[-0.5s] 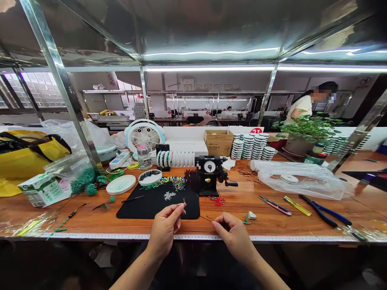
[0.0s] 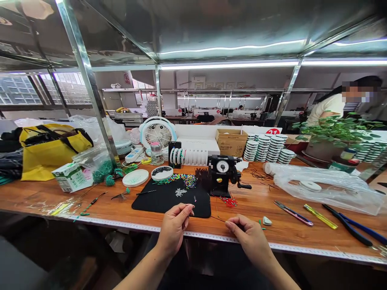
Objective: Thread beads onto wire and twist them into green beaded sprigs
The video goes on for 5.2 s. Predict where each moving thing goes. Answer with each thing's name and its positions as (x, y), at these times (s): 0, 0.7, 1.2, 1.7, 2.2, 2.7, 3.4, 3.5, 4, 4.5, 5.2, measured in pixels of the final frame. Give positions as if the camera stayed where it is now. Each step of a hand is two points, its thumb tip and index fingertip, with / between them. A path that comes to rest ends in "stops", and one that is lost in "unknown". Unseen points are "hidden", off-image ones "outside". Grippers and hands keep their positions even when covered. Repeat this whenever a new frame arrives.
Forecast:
thin brown wire: (213, 217) (212, 224) (216, 224) (216, 228) (217, 225) (209, 216) (214, 220) (217, 219) (218, 213) stops
left hand: (191, 206)/(194, 209) (207, 215)/(207, 223) (177, 198)/(178, 194) (176, 198)/(178, 197) (192, 195)/(190, 199) (205, 209)/(200, 207) (212, 216)/(206, 214) (213, 215)/(208, 213) (216, 212)/(213, 212) (216, 213)/(214, 214) (215, 213)/(214, 216)
right hand: (227, 220)/(228, 229) (219, 222)/(217, 217) (217, 226)/(220, 236) (217, 230)/(219, 240) (214, 222)/(217, 231) (211, 220)/(212, 228) (214, 209)/(215, 213) (221, 201)/(222, 210) (223, 211)/(219, 215) (224, 213)/(220, 216) (223, 217)/(218, 219)

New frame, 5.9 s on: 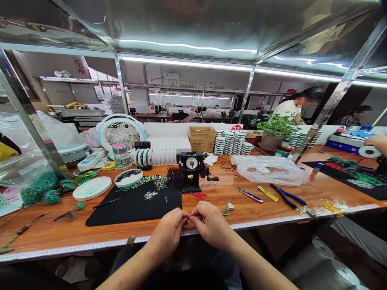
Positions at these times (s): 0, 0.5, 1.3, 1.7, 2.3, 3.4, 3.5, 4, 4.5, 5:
thin brown wire: (188, 217) (193, 229) (196, 229) (193, 223) (184, 214) (182, 215) (181, 215) (183, 214) (183, 214) (179, 216)
left hand: (185, 217)/(191, 222) (193, 229)/(194, 240) (197, 233)/(194, 243) (187, 231)/(184, 239) (178, 225)/(178, 226) (180, 219)/(174, 224) (181, 218)/(175, 225) (183, 220)/(175, 225) (181, 219)/(175, 224) (178, 218)/(172, 225)
right hand: (194, 218)/(194, 222) (197, 226)/(197, 231) (193, 212)/(191, 211) (208, 200)/(208, 203) (181, 266)/(177, 267) (190, 213)/(185, 209) (188, 214)/(185, 215) (192, 212)/(190, 218) (192, 214)/(189, 211) (186, 217)/(182, 214)

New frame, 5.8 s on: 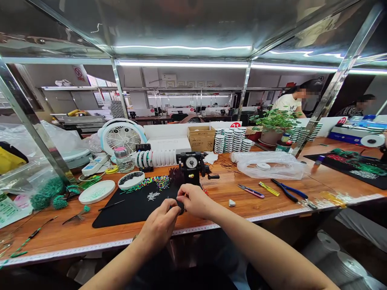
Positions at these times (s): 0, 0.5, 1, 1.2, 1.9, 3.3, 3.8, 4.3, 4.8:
thin brown wire: (180, 206) (174, 213) (179, 205) (177, 203) (178, 207) (171, 214) (175, 207) (169, 215) (175, 206)
left hand: (175, 215)/(184, 214) (174, 206)/(175, 211) (174, 216)/(183, 211) (176, 210)/(177, 214) (172, 217)/(181, 213) (170, 207)/(171, 213) (170, 218)/(179, 213) (169, 209)/(168, 215) (167, 217)/(177, 212)
right hand: (180, 197)/(180, 200) (176, 218)/(179, 222) (180, 198)/(178, 202) (181, 199)/(181, 202) (177, 199)/(176, 203) (173, 220)/(175, 225) (175, 201)/(174, 206) (172, 218)/(172, 224) (174, 201)/(171, 204)

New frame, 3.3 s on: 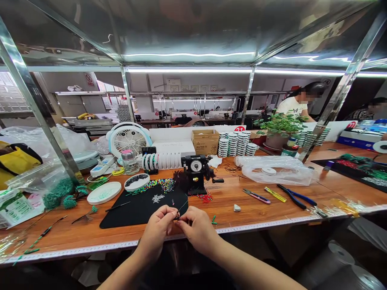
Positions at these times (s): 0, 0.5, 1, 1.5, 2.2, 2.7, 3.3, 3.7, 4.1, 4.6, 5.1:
thin brown wire: (177, 217) (181, 210) (175, 217) (180, 209) (177, 217) (185, 209) (188, 209) (186, 212) (188, 214) stops
left hand: (176, 210)/(176, 216) (176, 221)/(185, 216) (175, 211)/(174, 217) (173, 220)/(183, 214) (177, 212)/(175, 217) (184, 210)/(186, 212) (188, 208)/(189, 210) (189, 216)/(190, 220) (189, 216)/(191, 219) (188, 212)/(187, 218) (190, 212)/(191, 218)
right hand: (179, 223)/(180, 228) (181, 204)/(179, 208) (178, 221)/(178, 226) (179, 203)/(177, 207) (183, 221)/(178, 225) (189, 200)/(189, 206) (191, 198)/(192, 204) (186, 216)/(187, 212) (189, 212)/(191, 214) (189, 208)/(193, 211) (189, 209)/(192, 211)

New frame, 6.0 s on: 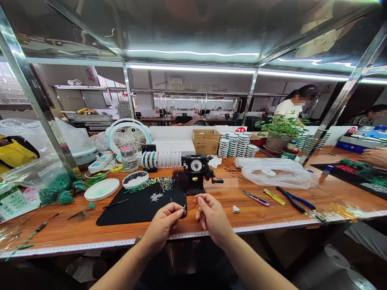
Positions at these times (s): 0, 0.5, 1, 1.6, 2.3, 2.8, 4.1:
thin brown wire: (188, 209) (188, 211) (187, 217) (188, 218) (192, 221) (192, 221) (190, 217)
left hand: (184, 210)/(184, 214) (186, 213)/(185, 217) (188, 215)/(187, 220) (189, 216)/(188, 221) (191, 222)/(191, 228) (191, 222)/(193, 228) (191, 216)/(189, 224)
right hand: (197, 198)/(196, 201) (192, 206)/(194, 211) (188, 221)/(195, 223) (189, 224)/(195, 223) (193, 225)/(196, 226) (193, 224)/(196, 227) (191, 211)/(195, 215)

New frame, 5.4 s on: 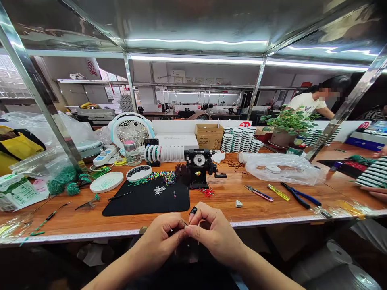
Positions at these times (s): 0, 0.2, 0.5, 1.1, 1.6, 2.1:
green beaded sprig: (189, 244) (190, 245) (191, 249) (187, 272) (182, 248) (185, 258)
left hand: (191, 229)/(183, 243) (190, 230)/(181, 245) (189, 233)/(183, 246) (183, 249)/(184, 264) (182, 228)/(180, 239) (183, 233)/(186, 237)
right hand: (187, 228)/(193, 231) (187, 231)/(194, 235) (188, 235)/(194, 238) (186, 247)/(193, 246) (184, 232)/(184, 244) (188, 235)/(183, 243)

